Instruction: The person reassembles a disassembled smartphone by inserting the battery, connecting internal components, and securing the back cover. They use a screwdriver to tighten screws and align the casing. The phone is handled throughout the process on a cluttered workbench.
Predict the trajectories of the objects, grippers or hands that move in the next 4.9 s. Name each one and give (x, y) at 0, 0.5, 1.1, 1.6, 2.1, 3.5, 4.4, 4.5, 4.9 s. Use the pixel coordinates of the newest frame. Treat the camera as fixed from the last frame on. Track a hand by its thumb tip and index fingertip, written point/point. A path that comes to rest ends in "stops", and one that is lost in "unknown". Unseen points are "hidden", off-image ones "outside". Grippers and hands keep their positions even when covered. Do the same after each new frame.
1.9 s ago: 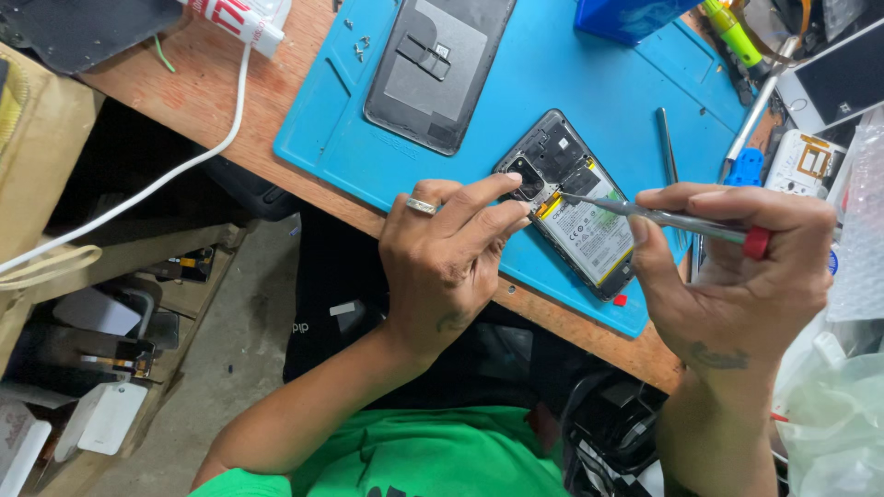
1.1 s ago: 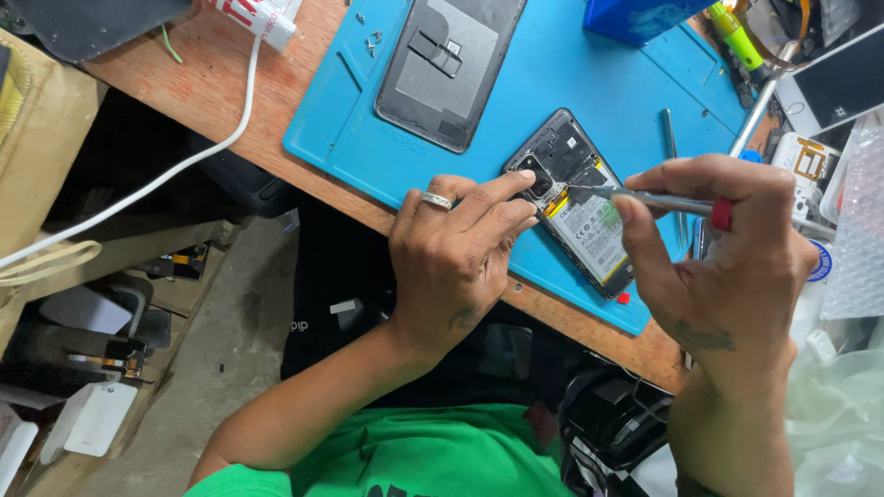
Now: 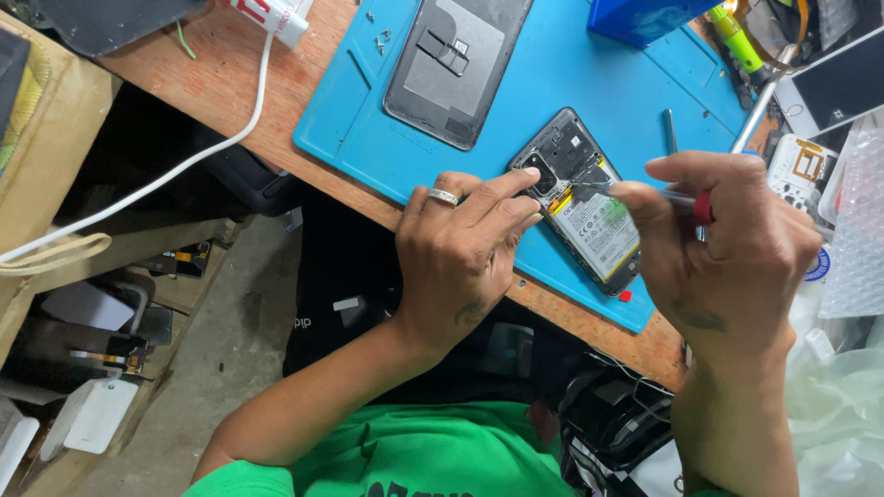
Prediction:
silver precision screwdriver with red cap: (649, 195) (647, 199) (665, 243) (662, 233) (659, 231) (701, 144) (706, 144) stops
left hand: (535, 218)/(530, 208) (538, 223)/(534, 210) (541, 220)/(532, 208) (543, 218)/(534, 210) (552, 226)/(539, 194) (593, 232)/(605, 194) (584, 231)/(607, 192) stops
right hand: (621, 190)/(676, 168) (609, 196)/(679, 181) (639, 243)/(726, 233) (637, 229)/(718, 219) (645, 234)/(720, 209) (687, 140)/(739, 102) (692, 137)/(731, 131) (694, 131)/(730, 117) (676, 138)/(729, 127)

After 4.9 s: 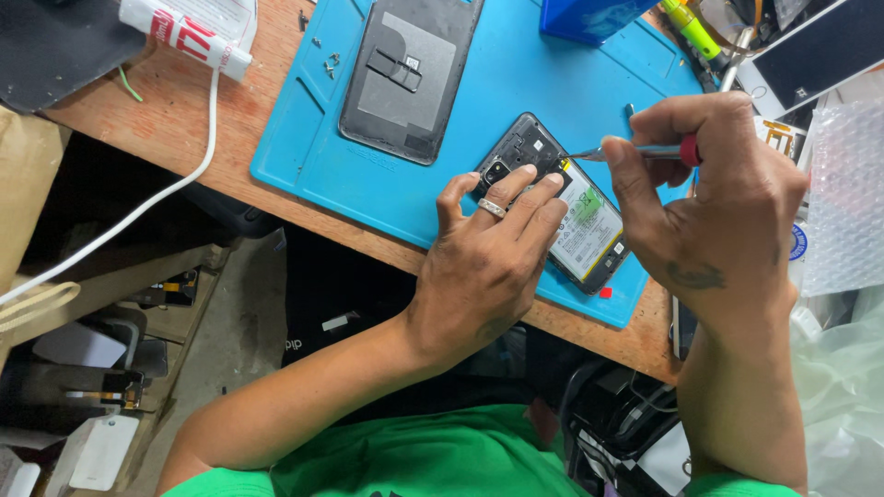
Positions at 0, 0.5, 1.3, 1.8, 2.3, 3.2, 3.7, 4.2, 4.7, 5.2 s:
silver precision screwdriver with red cap: (638, 152) (629, 154) (408, 52) (518, 89) (631, 207) (645, 222) (651, 143) (619, 118) (599, 94) (601, 103)
left hand: (538, 242)/(556, 200) (536, 243)/(557, 202) (493, 223)/(493, 215) (494, 214)/(479, 201) (511, 216)/(488, 186) (512, 228)/(523, 212) (521, 216)/(523, 195) (524, 221)/(522, 212) stops
right hand: (611, 141)/(657, 128) (593, 147)/(650, 134) (399, 61)/(428, 33) (504, 99)/(563, 67) (620, 205)/(693, 197) (617, 233)/(701, 183) (628, 157)/(702, 125) (591, 125)/(647, 86) (587, 102)/(626, 55) (586, 87)/(623, 71)

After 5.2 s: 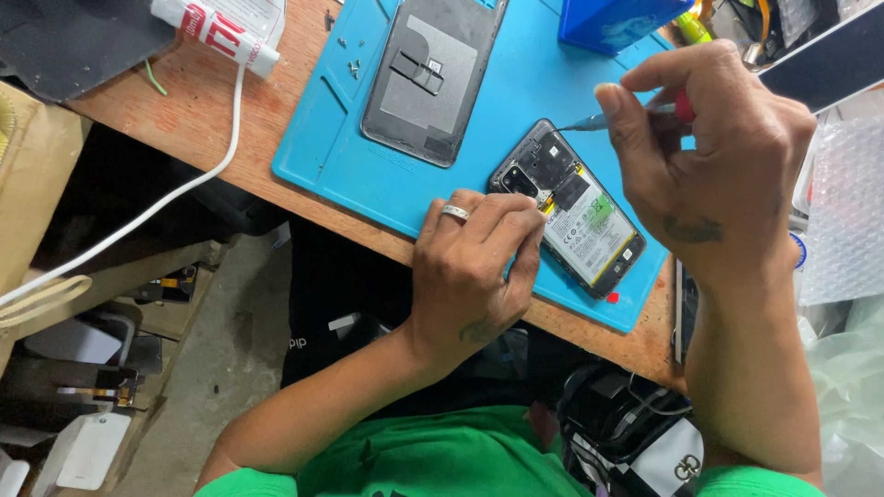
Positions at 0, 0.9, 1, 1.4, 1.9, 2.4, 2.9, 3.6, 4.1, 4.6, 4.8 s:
silver precision screwdriver with red cap: (630, 117) (629, 115) (631, 121) (629, 121) (528, 84) (413, 41) (658, 185) (654, 216) (653, 224) (662, 225) (665, 233)
left hand: (538, 230)/(535, 223) (541, 230)/(538, 226) (540, 231)/(537, 227) (542, 235)/(537, 230) (527, 233)/(525, 226) (514, 229)/(511, 222) (526, 218)/(496, 187) (547, 232)/(527, 206) (532, 221)/(525, 212) (530, 224)/(534, 219) (544, 230)/(537, 210)
right hand: (615, 101)/(655, 87) (615, 106)/(651, 96) (616, 106)/(652, 101) (601, 118)/(654, 95) (503, 86)/(554, 70) (406, 53)/(438, 26) (643, 177)/(719, 178) (642, 220)/(715, 214) (647, 226)/(717, 214) (647, 227)/(719, 206) (644, 241)/(728, 205)

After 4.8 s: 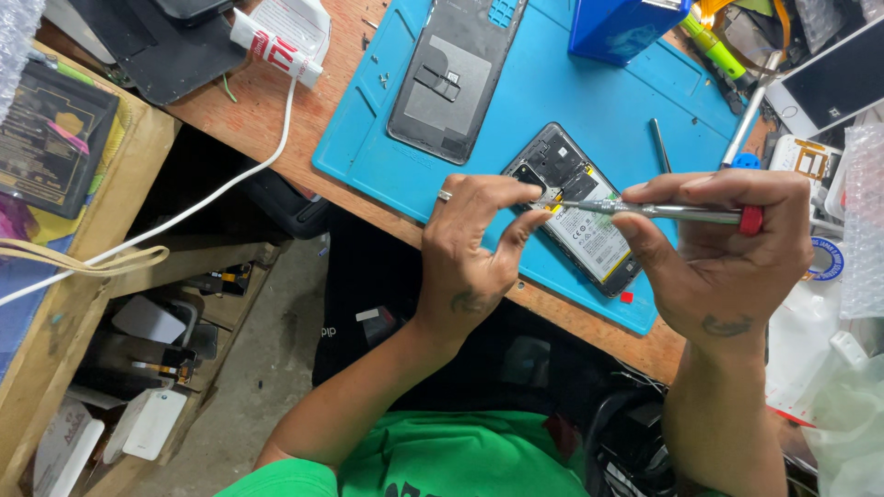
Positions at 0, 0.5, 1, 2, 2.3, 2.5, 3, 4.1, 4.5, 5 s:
silver precision screwdriver with red cap: (649, 210) (630, 183) (603, 156) (601, 155) (601, 151) (606, 155) (589, 152) (460, 71) (623, 197) (637, 208)
left hand: (540, 212)/(531, 191) (513, 202)/(518, 180) (517, 201)/(523, 181) (513, 203)/(519, 185) (513, 205)/(507, 187) (516, 208)/(499, 197) (504, 210)/(498, 219) (498, 205)/(488, 209) (523, 209)/(493, 183) (534, 207)/(522, 193)
right hand: (629, 218)/(708, 181) (603, 182)/(671, 166) (567, 159)/(625, 121) (591, 137)/(609, 128) (589, 140)/(611, 120) (589, 148)/(618, 133) (552, 166)/(603, 127) (451, 83)/(483, 61) (613, 197)/(685, 181) (624, 211)/(690, 199)

